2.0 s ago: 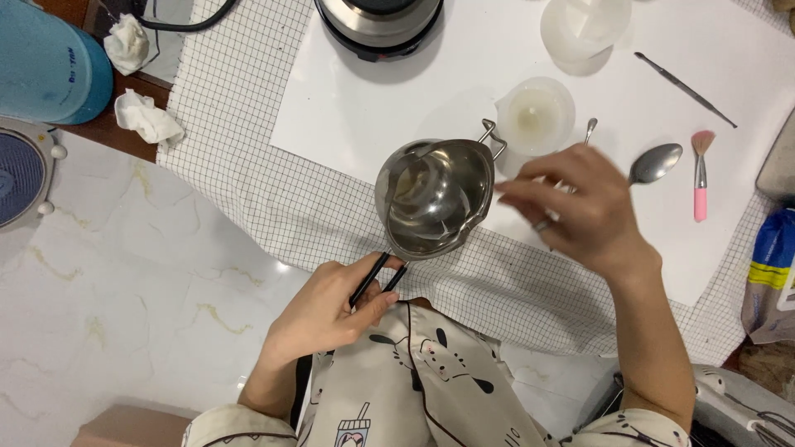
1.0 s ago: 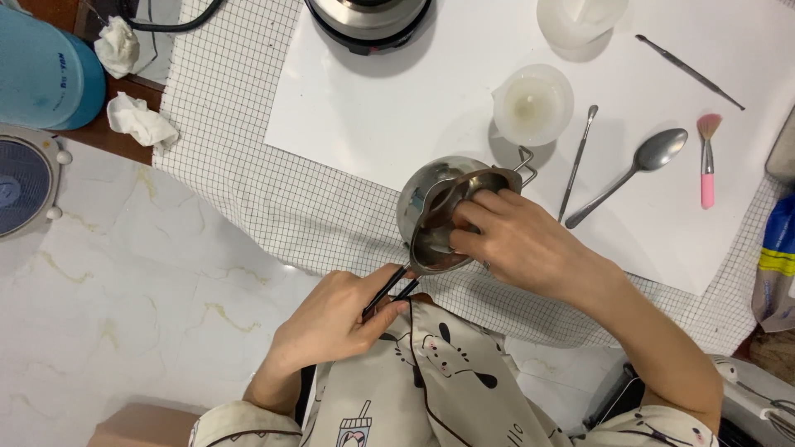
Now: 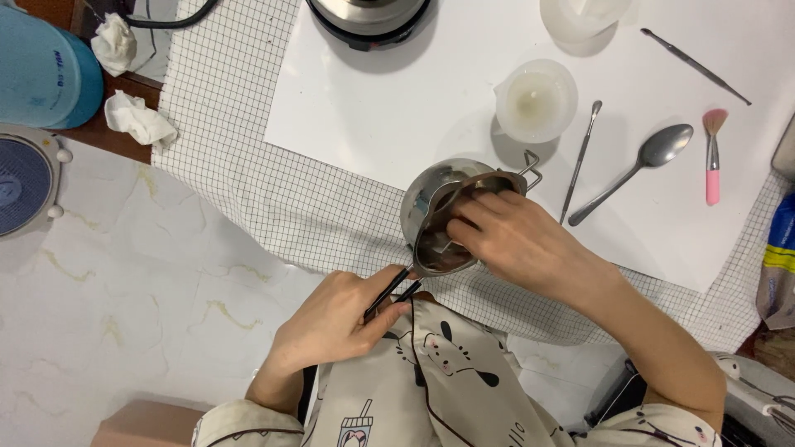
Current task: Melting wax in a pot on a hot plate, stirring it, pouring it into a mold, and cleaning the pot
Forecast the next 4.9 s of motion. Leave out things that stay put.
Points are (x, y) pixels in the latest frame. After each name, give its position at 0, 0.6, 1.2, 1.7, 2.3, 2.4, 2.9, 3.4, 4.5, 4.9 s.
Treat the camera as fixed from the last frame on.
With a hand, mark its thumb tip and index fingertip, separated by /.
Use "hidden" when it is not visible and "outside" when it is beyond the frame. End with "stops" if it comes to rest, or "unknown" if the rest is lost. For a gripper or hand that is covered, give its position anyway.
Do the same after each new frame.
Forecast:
steel melting pot with black handle: (452, 216) (448, 217) (448, 216) (433, 206) (425, 197) (423, 196) (427, 195) (442, 206) (452, 225) (452, 225)
long thin metal spatula tool: (580, 161) (580, 161) (580, 161) (580, 161) (580, 161) (580, 161) (580, 161) (580, 161) (491, 253) (496, 246)
left hand: (400, 306)/(412, 288) (398, 307)/(411, 287) (397, 306)/(409, 287) (389, 297)/(399, 271) (383, 290)/(390, 266) (382, 290)/(391, 262) (391, 291)/(401, 265) (466, 324)/(473, 271) (420, 169)/(453, 154) (445, 160)/(455, 166)
right hand: (478, 236)/(456, 229) (471, 226)/(455, 222) (478, 220)/(473, 226) (571, 88)/(577, 99) (573, 84)/(570, 87) (548, 111)/(554, 117) (472, 211)/(467, 195) (559, 179)/(585, 194) (514, 233)/(516, 231) (514, 229)/(515, 228)

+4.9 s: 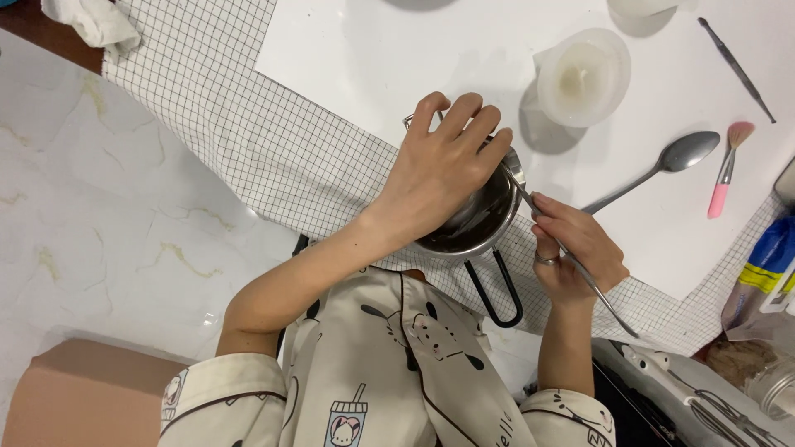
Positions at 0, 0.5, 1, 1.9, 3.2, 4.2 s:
long thin metal spatula tool: (566, 251) (576, 253) (583, 264) (617, 279) (654, 283) (649, 280)
left hand: (478, 130)/(489, 140) (463, 132)/(499, 123) (461, 115)/(475, 124) (495, 142)/(514, 138) stops

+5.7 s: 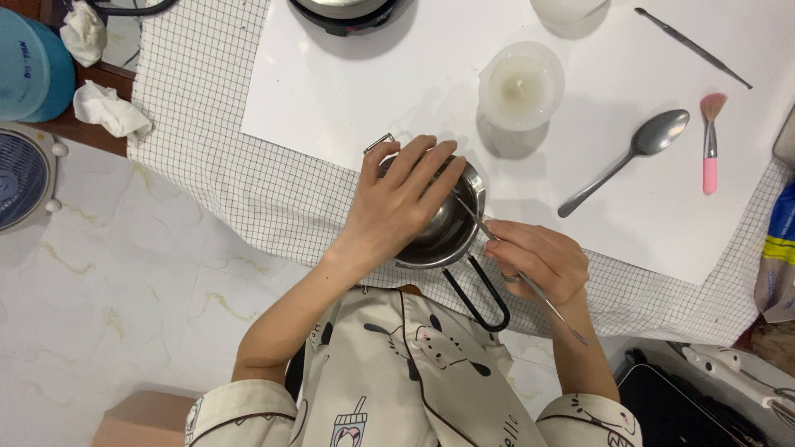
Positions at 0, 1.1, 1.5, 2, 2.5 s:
long thin metal spatula tool: (518, 269) (654, 233) (597, 273) (542, 210) (621, 239)
left hand: (452, 170)/(458, 162) (509, 54)/(522, 82) (420, 211)/(440, 194) (389, 192)/(422, 166) (364, 219)/(344, 240)
right hand: (497, 246)/(490, 246) (628, 205)/(628, 206) (556, 258)/(545, 254) (489, 216)/(490, 220) (573, 238)/(557, 248)

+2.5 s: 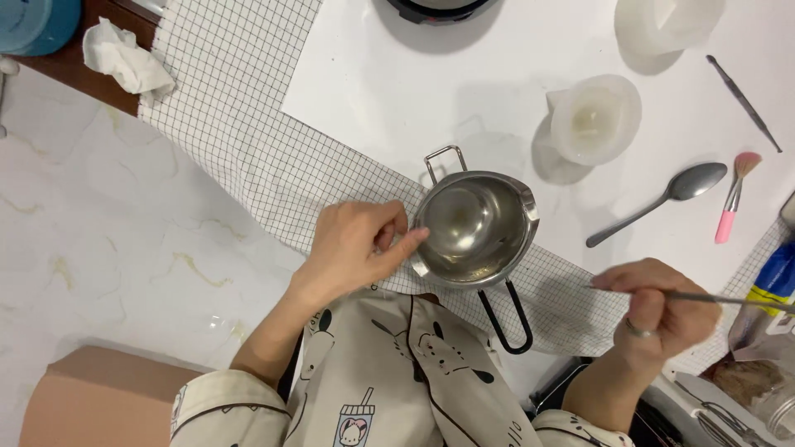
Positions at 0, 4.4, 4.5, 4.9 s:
long thin metal spatula tool: (696, 297) (648, 212) (735, 287) (775, 222)
left hand: (424, 230)/(394, 247) (435, 432)/outside (565, 405)/(597, 418) (589, 187)/(576, 88)
right hand: (647, 288)/(617, 289) (598, 171)/(634, 85) (731, 201)/(757, 150) outside

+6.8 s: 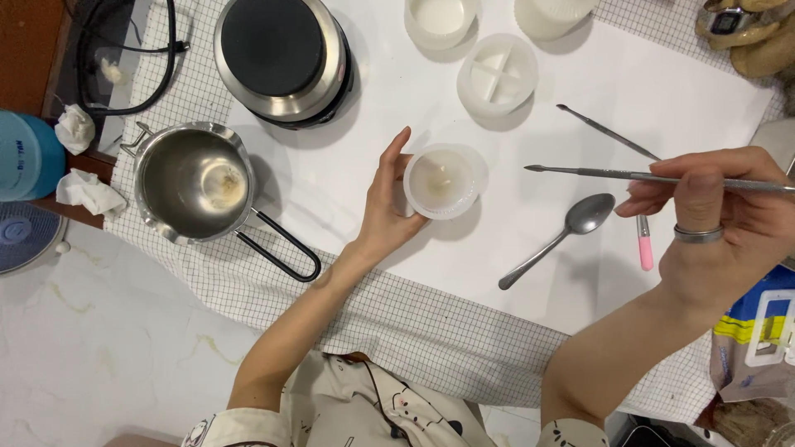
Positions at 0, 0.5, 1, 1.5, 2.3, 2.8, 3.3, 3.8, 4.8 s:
long thin metal spatula tool: (671, 179) (574, 201) (525, 199) (523, 172) stops
round translucent silicone mold: (443, 181) (435, 187) (422, 198) (422, 201) (428, 198) (432, 198) (434, 198) (436, 200) (436, 204)
left hand: (437, 204)/(406, 132) (435, 204)/(399, 134) (432, 207)/(388, 145) (432, 210)/(393, 156) (433, 211)/(404, 153) (437, 219)/(406, 152) (441, 225)/(409, 152) (451, 233)/(414, 149) (443, 234)/(418, 153)
right hand: (698, 165)/(665, 169) (561, 194)/(550, 183) (525, 214)/(514, 187) (418, 245)/(470, 157) (415, 245)/(463, 162) (420, 242)/(462, 161) (426, 239)/(465, 164) (424, 241)/(469, 166) (425, 247)/(473, 172)

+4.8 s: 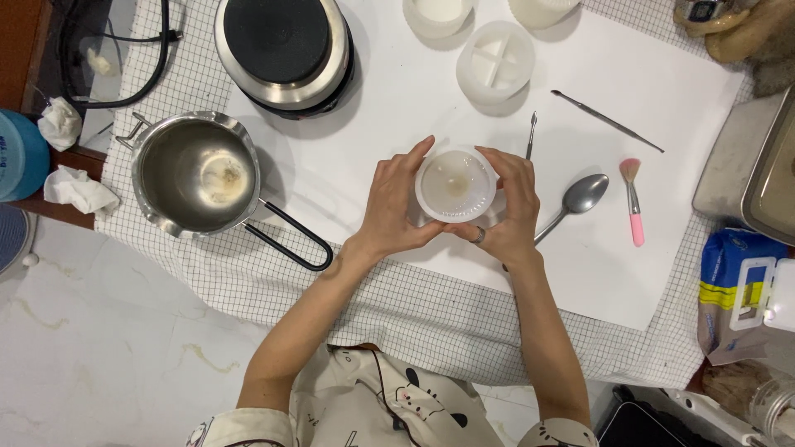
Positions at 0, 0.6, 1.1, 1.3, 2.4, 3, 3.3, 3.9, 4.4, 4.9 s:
left hand: (453, 218)/(429, 137) (453, 213)/(427, 138) (449, 209)/(425, 143) (448, 209)/(425, 143) (452, 213)/(426, 134) (452, 215)/(431, 134) (448, 211)/(428, 138) (443, 205)/(423, 140) stops

